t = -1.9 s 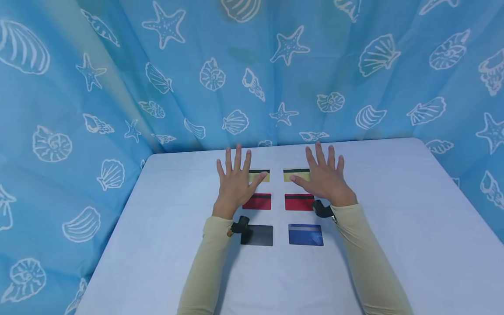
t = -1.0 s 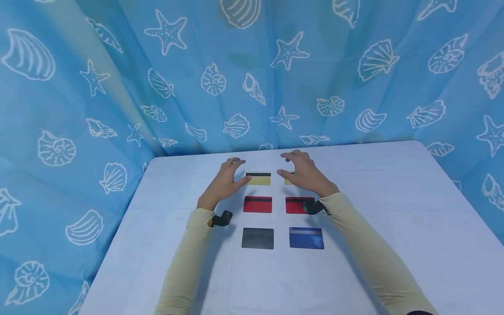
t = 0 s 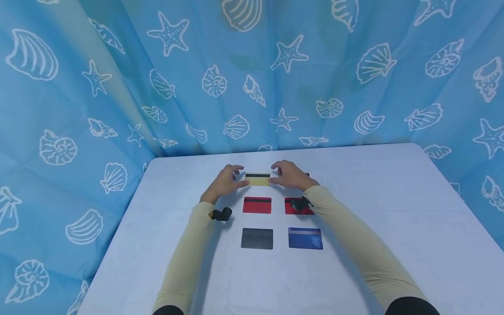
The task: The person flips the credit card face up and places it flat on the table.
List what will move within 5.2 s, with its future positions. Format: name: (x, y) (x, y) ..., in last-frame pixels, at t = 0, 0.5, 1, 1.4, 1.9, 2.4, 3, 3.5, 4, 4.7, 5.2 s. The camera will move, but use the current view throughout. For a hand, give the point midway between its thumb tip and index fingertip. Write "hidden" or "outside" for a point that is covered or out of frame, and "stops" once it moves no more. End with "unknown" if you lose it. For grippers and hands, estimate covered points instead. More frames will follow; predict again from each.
left hand: (251, 175) (253, 178) (253, 179) (253, 179) (253, 179) (253, 179) (253, 179) (254, 179) (257, 177) (263, 177) (267, 177)

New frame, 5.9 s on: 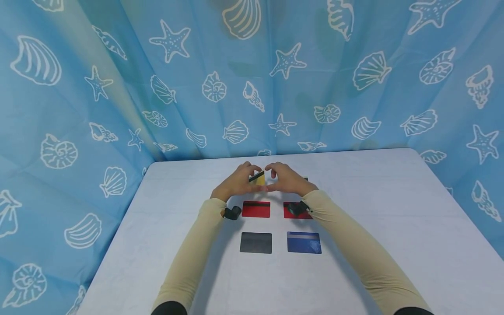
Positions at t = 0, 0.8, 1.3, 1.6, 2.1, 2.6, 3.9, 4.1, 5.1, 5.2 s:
left hand: (267, 179) (265, 178) (265, 177) (266, 176) (266, 176) (266, 176) (257, 175) (256, 175) (253, 181) (253, 181)

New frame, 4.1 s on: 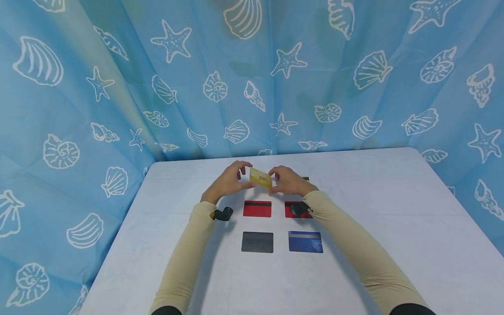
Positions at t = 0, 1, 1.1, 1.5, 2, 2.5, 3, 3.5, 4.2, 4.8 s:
left hand: (257, 175) (254, 181) (254, 181) (254, 183) stops

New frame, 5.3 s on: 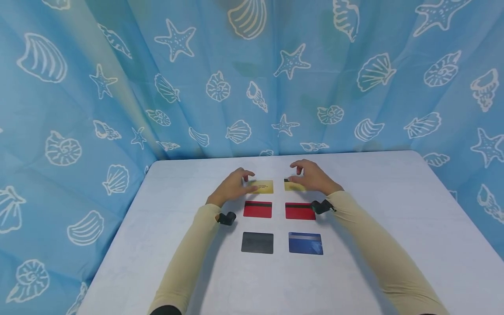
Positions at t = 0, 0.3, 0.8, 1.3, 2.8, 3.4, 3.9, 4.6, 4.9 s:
left hand: (260, 181) (269, 180) (277, 181) (283, 183) (288, 185) (288, 185) (288, 186) (292, 184) (294, 183)
right hand: (292, 173) (300, 173) (308, 177) (309, 181) stops

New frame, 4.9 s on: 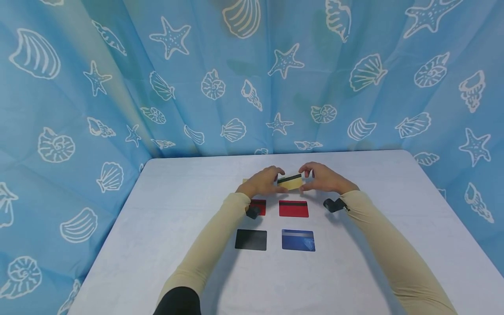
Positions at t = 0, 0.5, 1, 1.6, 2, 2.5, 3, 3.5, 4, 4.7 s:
left hand: (288, 182) (293, 180) (295, 179) (296, 178) (297, 177) (296, 176) (296, 175) (296, 174) (295, 172) (289, 172)

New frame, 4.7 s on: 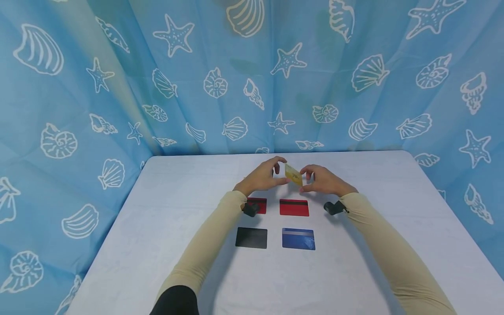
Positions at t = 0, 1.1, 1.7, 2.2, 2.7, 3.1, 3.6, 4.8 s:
left hand: (291, 171) (284, 177) (282, 181) (282, 183) (282, 183) (282, 183) (282, 183) (272, 179)

